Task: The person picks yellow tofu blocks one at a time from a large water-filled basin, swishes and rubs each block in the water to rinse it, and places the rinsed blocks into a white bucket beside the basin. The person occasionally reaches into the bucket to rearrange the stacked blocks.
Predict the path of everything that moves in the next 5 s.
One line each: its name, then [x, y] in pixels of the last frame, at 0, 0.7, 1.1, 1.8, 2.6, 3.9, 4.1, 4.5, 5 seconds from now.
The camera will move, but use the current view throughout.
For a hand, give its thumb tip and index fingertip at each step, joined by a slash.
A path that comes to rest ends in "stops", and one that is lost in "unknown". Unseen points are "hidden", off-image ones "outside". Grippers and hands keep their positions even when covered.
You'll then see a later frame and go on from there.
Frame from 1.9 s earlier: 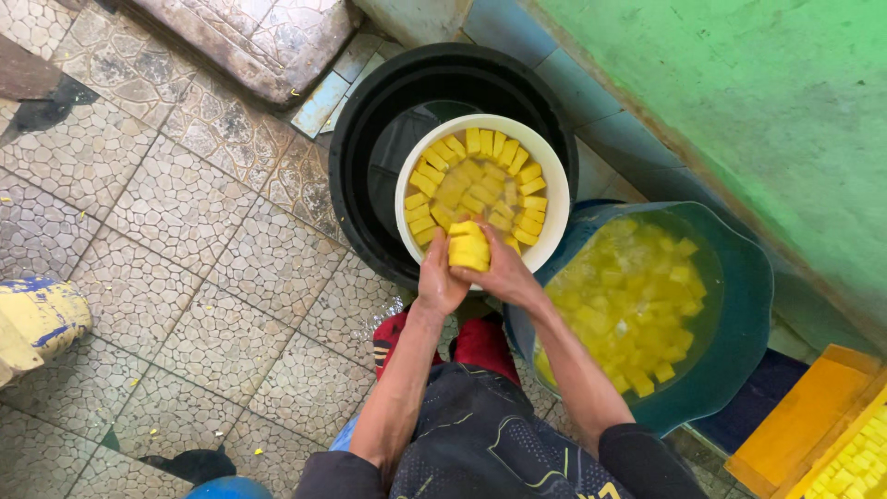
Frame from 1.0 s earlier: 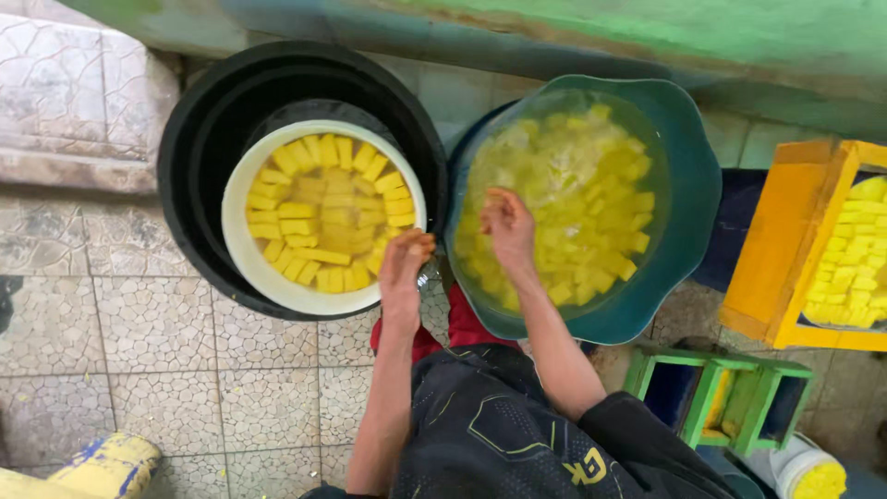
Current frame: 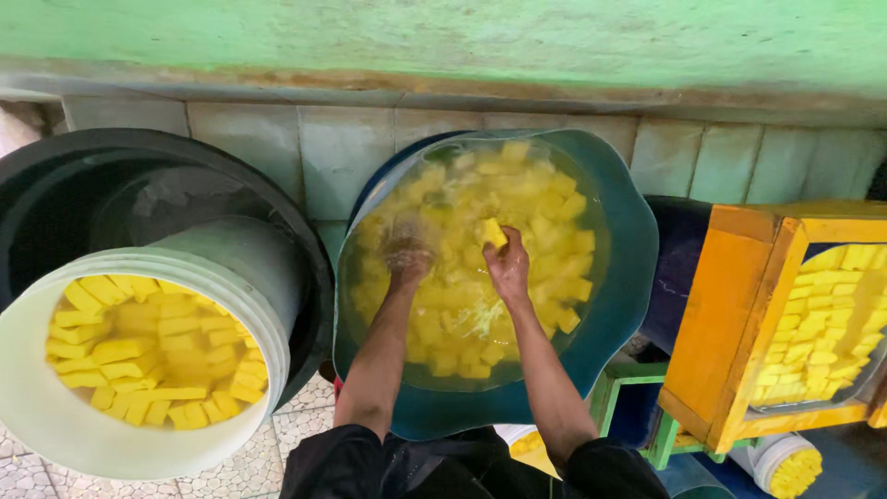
stack of yellow tofu blocks: [493, 233] [422, 271] [404, 287] [138, 311] [125, 320] stops
stack of yellow tofu blocks: hidden hidden hidden hidden hidden [416, 261] [428, 273] [439, 289] [412, 293]
left hand: [441, 222]/[427, 211] [409, 243]/[427, 228] [362, 246]/[402, 238] [139, 348]/[87, 314] [419, 305]/[406, 278] [396, 233]/[412, 225] [419, 230]/[444, 227] [435, 258]/[452, 240] [356, 259]/[397, 244]
right hand: [481, 233]/[494, 217] [509, 184]/[525, 167] [417, 307]/[427, 261] [122, 324]/[135, 287] [474, 262]/[484, 250] [423, 244]/[431, 219] [494, 230]/[505, 204] [560, 199]/[571, 183] [419, 313]/[437, 289]

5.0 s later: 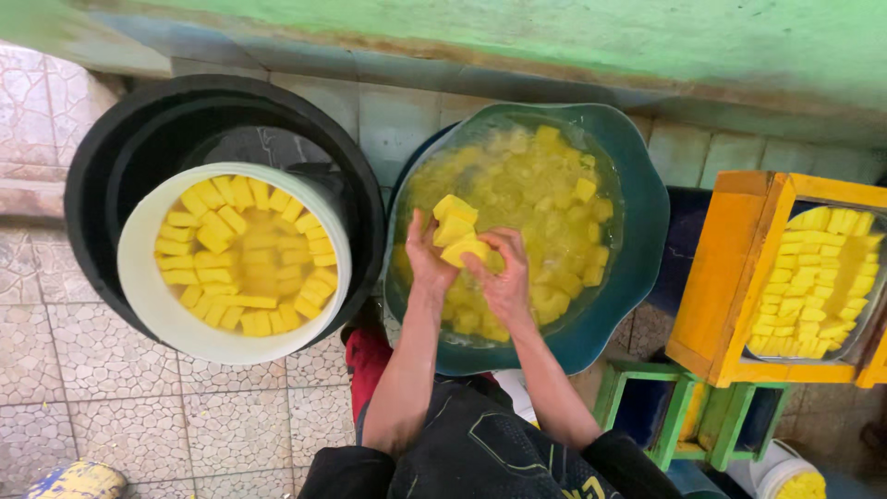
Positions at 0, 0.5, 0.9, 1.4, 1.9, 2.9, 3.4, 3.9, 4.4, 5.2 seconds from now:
stack of yellow tofu blocks: [459, 231] [300, 261] [245, 246] [240, 268] stops
stack of yellow tofu blocks: hidden hidden hidden hidden hidden [489, 243] [473, 246] [364, 275] [275, 243] [285, 279]
left hand: [414, 198]/[448, 192] [211, 284]/[229, 240] [178, 333]/[187, 298] [464, 254]/[454, 237] [487, 248]/[495, 220] [500, 215]/[502, 206] [463, 206]/[482, 203] [311, 250]/[354, 211] [173, 335]/[178, 298] [468, 253]/[459, 229]
right hand: [464, 248]/[482, 228] [266, 259]/[286, 221] [221, 280]/[218, 213] [497, 233]/[508, 221] [492, 248]/[511, 232] [546, 192]/[554, 199] [509, 243]/[520, 217] [349, 283]/[369, 215] [293, 265]/[304, 215] [484, 249]/[499, 238]

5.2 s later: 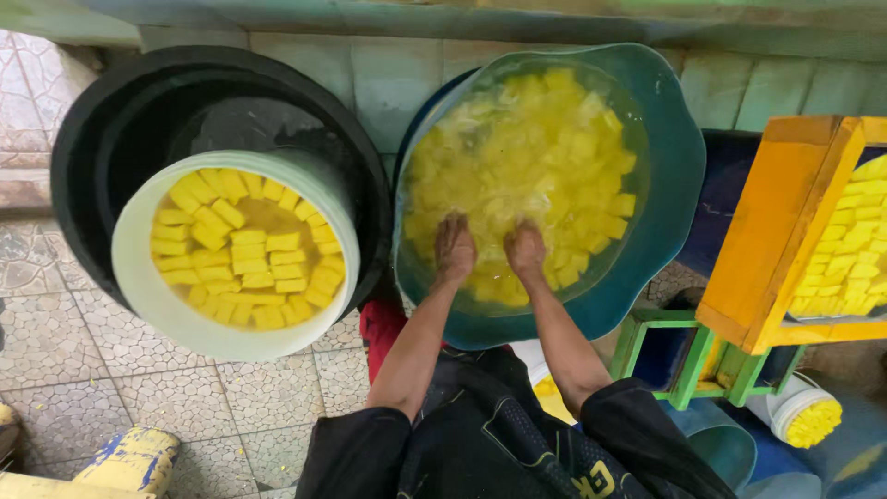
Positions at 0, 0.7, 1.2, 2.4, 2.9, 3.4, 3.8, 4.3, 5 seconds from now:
stack of yellow tofu blocks: hidden [480, 230] [460, 227] [296, 203] [280, 183] hidden hidden hidden hidden
yellow tofu block: hidden hidden hidden hidden hidden hidden hidden [466, 254] [330, 218]
left hand: [480, 219]/[469, 193] [480, 187]/[491, 194] [457, 194]/[466, 180] [248, 224]/[259, 208] [237, 282]/[235, 270] [263, 212]/[260, 216] [309, 248]/[276, 249] [293, 243]/[263, 249] [231, 322]/[225, 323]
right hand: [498, 212]/[513, 199] [499, 216]/[504, 186] [471, 220]/[469, 211] [288, 218]/[279, 179] [270, 178]/[267, 152] [450, 189]/[464, 178] [441, 243]/[452, 233] [458, 235]/[454, 226] [322, 218]/[330, 198]

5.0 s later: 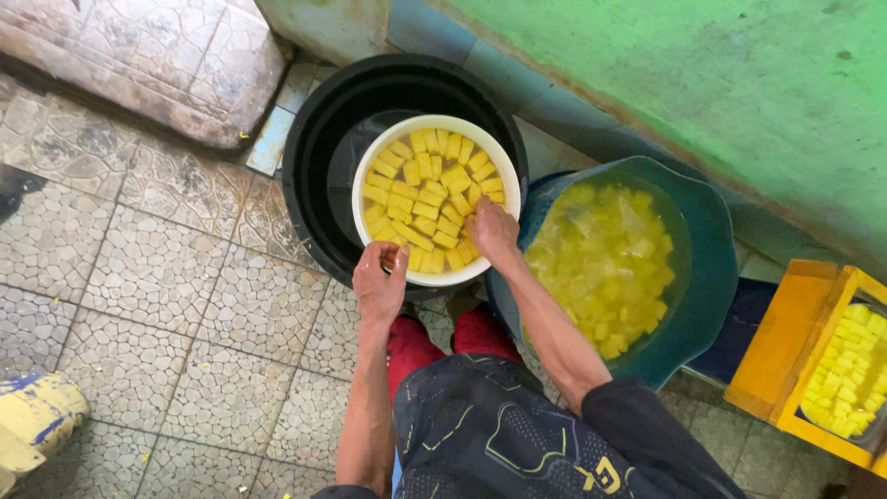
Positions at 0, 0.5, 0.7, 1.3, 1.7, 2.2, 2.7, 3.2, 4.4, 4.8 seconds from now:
stack of yellow tofu blocks: hidden hidden hidden hidden [570, 276] [597, 258] [590, 242] [579, 256] [498, 213] [377, 203]
left hand: [405, 248]/[394, 249] [499, 186]/[480, 140] [521, 196]/[501, 160] [542, 268]/[543, 255] [580, 246]/[575, 247] [597, 225]/[607, 235] [586, 210]/[593, 215] [578, 232]/[593, 236] [455, 185]/[494, 166] [306, 258]/[316, 230]
right hand: [467, 219]/[480, 208] [539, 217]/[538, 221] [604, 277]/[605, 278] [537, 272]/[550, 261] [592, 269]/[599, 264] [603, 227]/[611, 204] [588, 240]/[596, 221] [569, 210]/[573, 193] [482, 218]/[512, 161] [360, 211]/[370, 172]

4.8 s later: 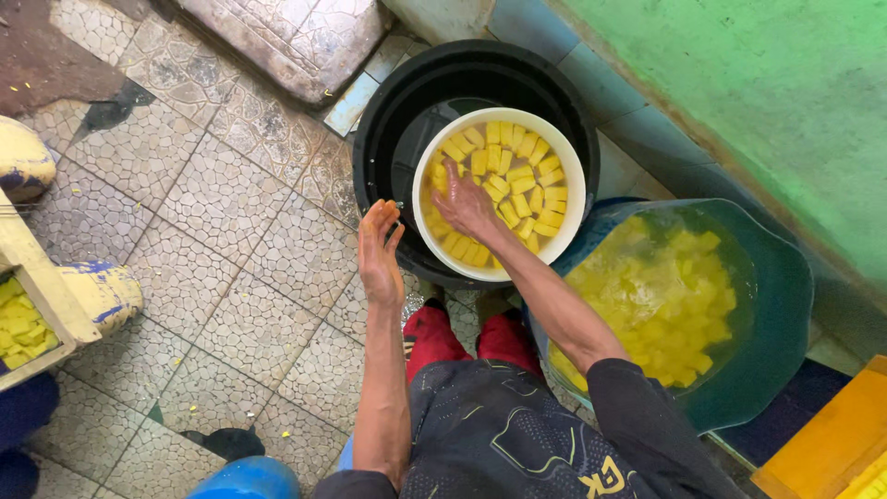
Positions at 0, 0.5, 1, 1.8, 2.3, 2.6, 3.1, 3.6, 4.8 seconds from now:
stack of yellow tofu blocks: [442, 187] [440, 208] stops
stack of yellow tofu blocks: hidden hidden hidden [634, 269] [655, 276] [629, 270] [625, 275] [601, 240] [455, 154]
left hand: [365, 224]/[379, 200] [573, 269]/[573, 253] [620, 267]/[612, 229] [649, 240]/[643, 236] [654, 244]/[676, 241] [622, 236]/[638, 242] [618, 248]/[635, 247] [580, 218]/[603, 209] [391, 219]/[422, 198]
right hand: [424, 191]/[443, 155] [606, 254]/[620, 231] [672, 280]/[706, 270] [674, 283]/[689, 270] [668, 259]/[677, 245] [664, 256]/[694, 240] [671, 256]/[691, 246] [633, 270]/[659, 250] [442, 151]/[475, 107]

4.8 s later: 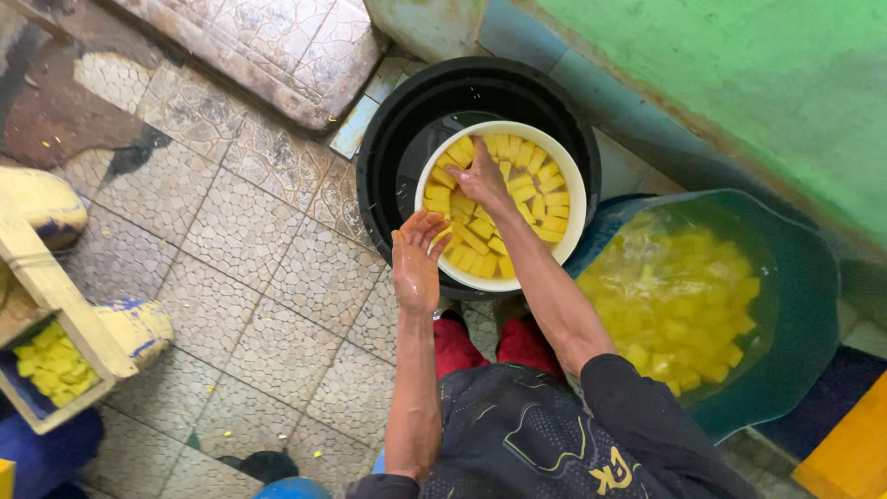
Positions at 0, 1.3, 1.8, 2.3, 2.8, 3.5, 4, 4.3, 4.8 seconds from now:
stack of yellow tofu blocks: hidden hidden [669, 265] [668, 264] [656, 268] [643, 244] [531, 227] [483, 223] [471, 213]
left hand: [394, 231]/[423, 209] [677, 248]/[677, 231] [674, 234]/[687, 240] [661, 227]/[675, 231] [654, 245]/[669, 238] [613, 206]/[659, 201] [492, 216]/[535, 191] [468, 222]/[473, 201] [434, 208]/[469, 183]
right hand: [440, 162]/[468, 117] [679, 265]/[695, 254] [673, 248]/[698, 234] [684, 261]/[691, 244] [628, 300]/[640, 273] [620, 273]/[679, 221] [522, 269]/[566, 209] [492, 264]/[503, 226] [482, 256]/[466, 224]

